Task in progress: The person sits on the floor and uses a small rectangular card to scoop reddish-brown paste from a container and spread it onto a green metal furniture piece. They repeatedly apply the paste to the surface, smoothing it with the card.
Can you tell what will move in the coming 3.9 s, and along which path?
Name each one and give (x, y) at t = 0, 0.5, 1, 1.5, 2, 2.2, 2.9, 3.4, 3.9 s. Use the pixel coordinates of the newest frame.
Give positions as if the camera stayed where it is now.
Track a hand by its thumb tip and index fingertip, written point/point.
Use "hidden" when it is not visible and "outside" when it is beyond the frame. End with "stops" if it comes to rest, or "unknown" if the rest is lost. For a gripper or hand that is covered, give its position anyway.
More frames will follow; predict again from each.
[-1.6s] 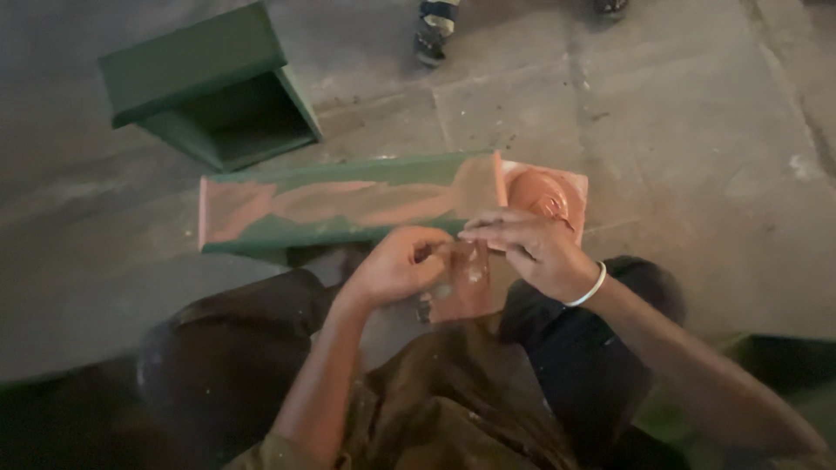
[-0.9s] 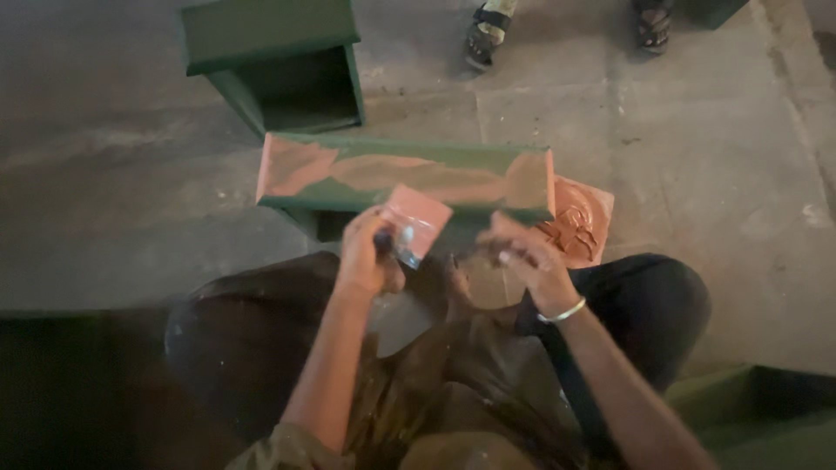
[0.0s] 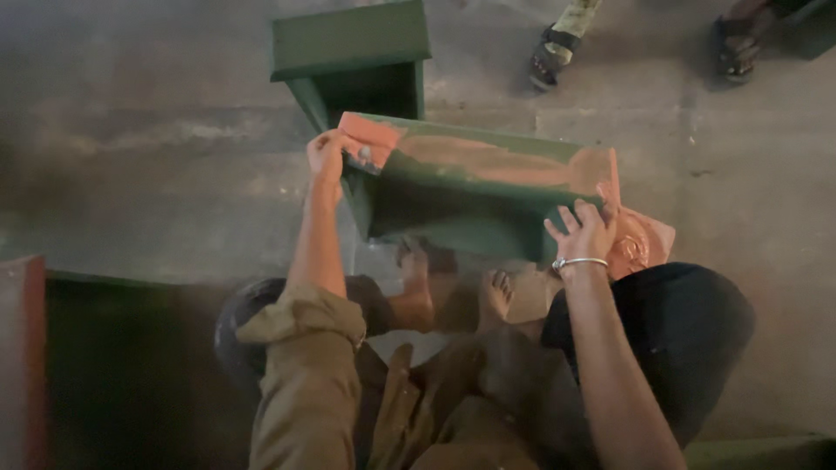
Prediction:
small paste-covered rectangular card: (367, 142) (367, 140) (373, 143) (464, 109) (458, 110) (461, 107) (463, 106) (466, 110) (470, 108)
long green drawer smeared with paste: (475, 180) (474, 169) (478, 167) (469, 155) (468, 153) (469, 150) (473, 150) stops
left hand: (346, 143)/(349, 147) (342, 140)/(346, 145) (355, 133)/(356, 136) (440, 111)/(436, 128) (438, 102)/(446, 94) (438, 101)/(441, 96) (439, 102)/(444, 99) (444, 98)/(449, 101) (445, 99)/(445, 109)
right hand: (580, 211)/(603, 192) (586, 203)/(610, 179) (561, 187)/(637, 173) (557, 201)/(609, 172) (573, 191)/(608, 152) (534, 204)/(556, 159) (569, 201)/(607, 164) (573, 192)/(622, 152) (573, 200)/(616, 166)

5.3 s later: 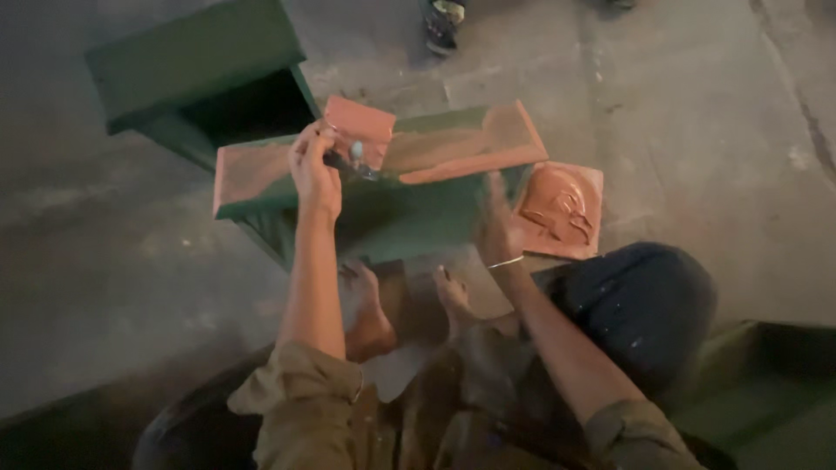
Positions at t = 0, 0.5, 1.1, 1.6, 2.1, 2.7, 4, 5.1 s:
small paste-covered rectangular card: (357, 137) (356, 143) (369, 177) (367, 152) (353, 149) (271, 162) (245, 145) (240, 133)
long green drawer smeared with paste: (381, 178) (390, 183) (382, 191) (387, 193) (374, 191) (396, 217) (393, 201) (393, 194)
left hand: (330, 139)/(333, 131) (326, 149)/(328, 129) (345, 165)/(354, 162) (334, 154)/(335, 137) (318, 158)/(320, 140) (229, 163)/(232, 147) (209, 158)/(215, 136) (209, 150)/(212, 125)
right hand: (479, 218)/(484, 186) (395, 224)/(398, 184) (427, 180)/(384, 168) (432, 223)/(454, 174) (445, 216)/(469, 171) (399, 252)/(411, 201) (410, 245)/(438, 189) (332, 241)/(340, 187)

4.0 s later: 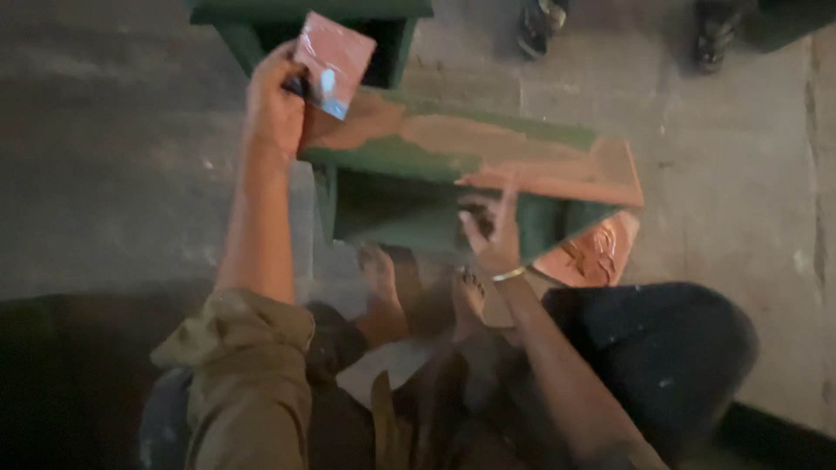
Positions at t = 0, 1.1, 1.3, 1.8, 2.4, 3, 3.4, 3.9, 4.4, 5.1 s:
small paste-covered rectangular card: (332, 65) (327, 51) (318, 53) (324, 48) (313, 59) (338, 88) (330, 130) (400, 221) (389, 231) (273, 185)
long green drawer smeared with paste: (464, 172) (465, 166) (460, 165) (470, 167) (467, 167) (463, 172) (459, 194) stops
left hand: (290, 67)/(304, 45) (290, 58)/(302, 33) (281, 52)/(293, 31) (287, 48)/(303, 27) (276, 52)/(294, 34) (299, 80)/(317, 69) (297, 122)/(313, 105) (371, 204)/(396, 179) (364, 215)/(386, 197) (227, 202)/(237, 163)
right hand: (462, 222)/(510, 174) (382, 194)/(417, 141) (383, 206)/(392, 155) (344, 190)/(345, 142) (348, 194)/(317, 159) (410, 251)/(374, 219) (487, 216)/(484, 199) (475, 206)/(416, 187) (467, 230)/(420, 193) (334, 189)/(298, 207)

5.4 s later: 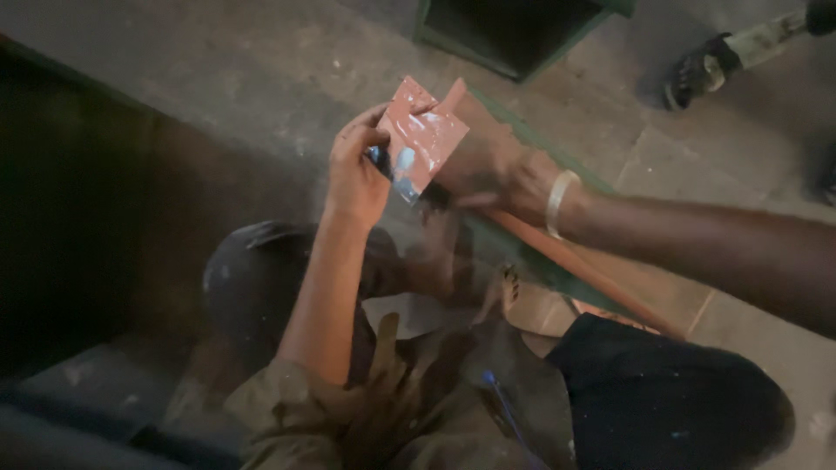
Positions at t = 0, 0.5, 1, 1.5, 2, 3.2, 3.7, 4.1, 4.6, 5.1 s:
small paste-covered rectangular card: (418, 138) (540, 323) (564, 226) (419, 192) (434, 316) (525, 252) (588, 355) (589, 374) (613, 286) (638, 231)
left hand: (376, 135)/(399, 105) (533, 280)/(554, 285) (540, 201)/(556, 187) (392, 177)/(414, 152) (415, 274)/(439, 260) (515, 237)/(543, 223) (585, 316)/(607, 312) (603, 341)/(607, 348) (595, 253)/(601, 257) (616, 207)/(631, 197)
right hand: (518, 189)/(463, 203) (591, 345)/(622, 297) (624, 332)/(694, 332) (484, 241)/(508, 213) (487, 294)/(489, 255) (584, 296)/(614, 280) (640, 377)/(676, 347) (677, 441)/(721, 413) (637, 386)/(640, 339) (669, 274)/(728, 264)

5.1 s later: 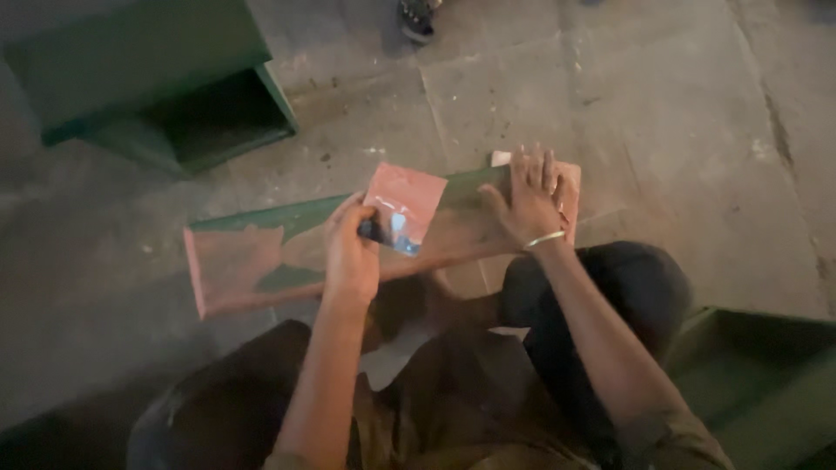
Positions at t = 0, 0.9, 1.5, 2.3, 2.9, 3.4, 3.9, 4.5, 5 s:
small paste-covered rectangular card: (401, 209) (380, 205) (334, 229) (330, 288) (311, 262) (274, 275) (257, 261) (338, 291) (307, 273)
left hand: (366, 209)/(370, 190) (345, 211)/(349, 190) (299, 233)/(303, 210) (288, 274)/(293, 261) (275, 266)/(278, 253) (236, 286)/(244, 262) (211, 271)/(215, 262) (283, 281)/(299, 273) (258, 272)/(268, 267)
right hand: (481, 199)/(511, 155) (499, 189)/(515, 158) (416, 218)/(428, 172) (363, 251)/(339, 205) (407, 238)/(398, 208) (407, 221)/(427, 179) (294, 247)/(281, 192) (370, 292)/(340, 275) (358, 328)/(311, 295)

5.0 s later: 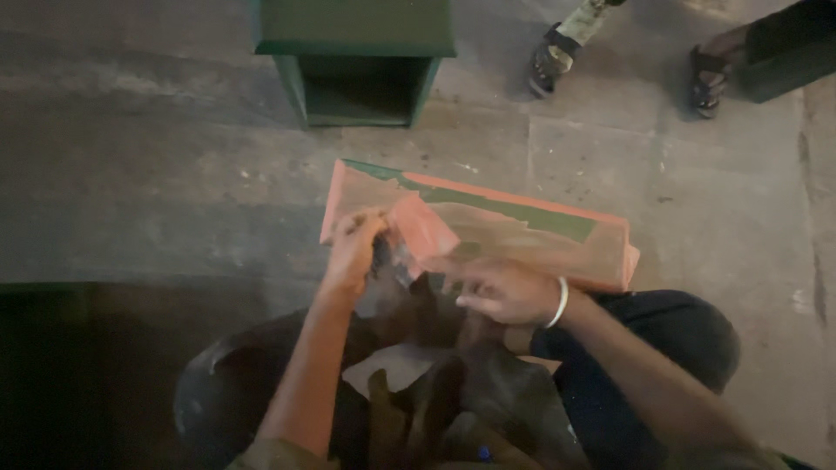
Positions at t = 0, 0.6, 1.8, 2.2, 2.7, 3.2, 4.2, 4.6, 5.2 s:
small paste-covered rectangular card: (418, 238) (321, 205) (328, 201) (307, 200) (357, 196) (429, 235) (354, 223) (305, 219) (365, 216)
left hand: (378, 221)/(387, 220) (284, 209)/(291, 189) (292, 201)/(310, 175) (273, 204)/(289, 177) (316, 192)/(330, 176) (394, 217)/(404, 211) (312, 215)/(328, 193) (275, 220)/(288, 195) (332, 209)/(347, 191)
right hand: (466, 297)/(435, 254) (433, 223)/(451, 183) (431, 195)/(403, 167) (364, 201)/(354, 178) (539, 225)/(534, 198) (645, 239)/(644, 219) (430, 209)/(406, 173) (403, 235)/(385, 186) (583, 246)/(580, 220)

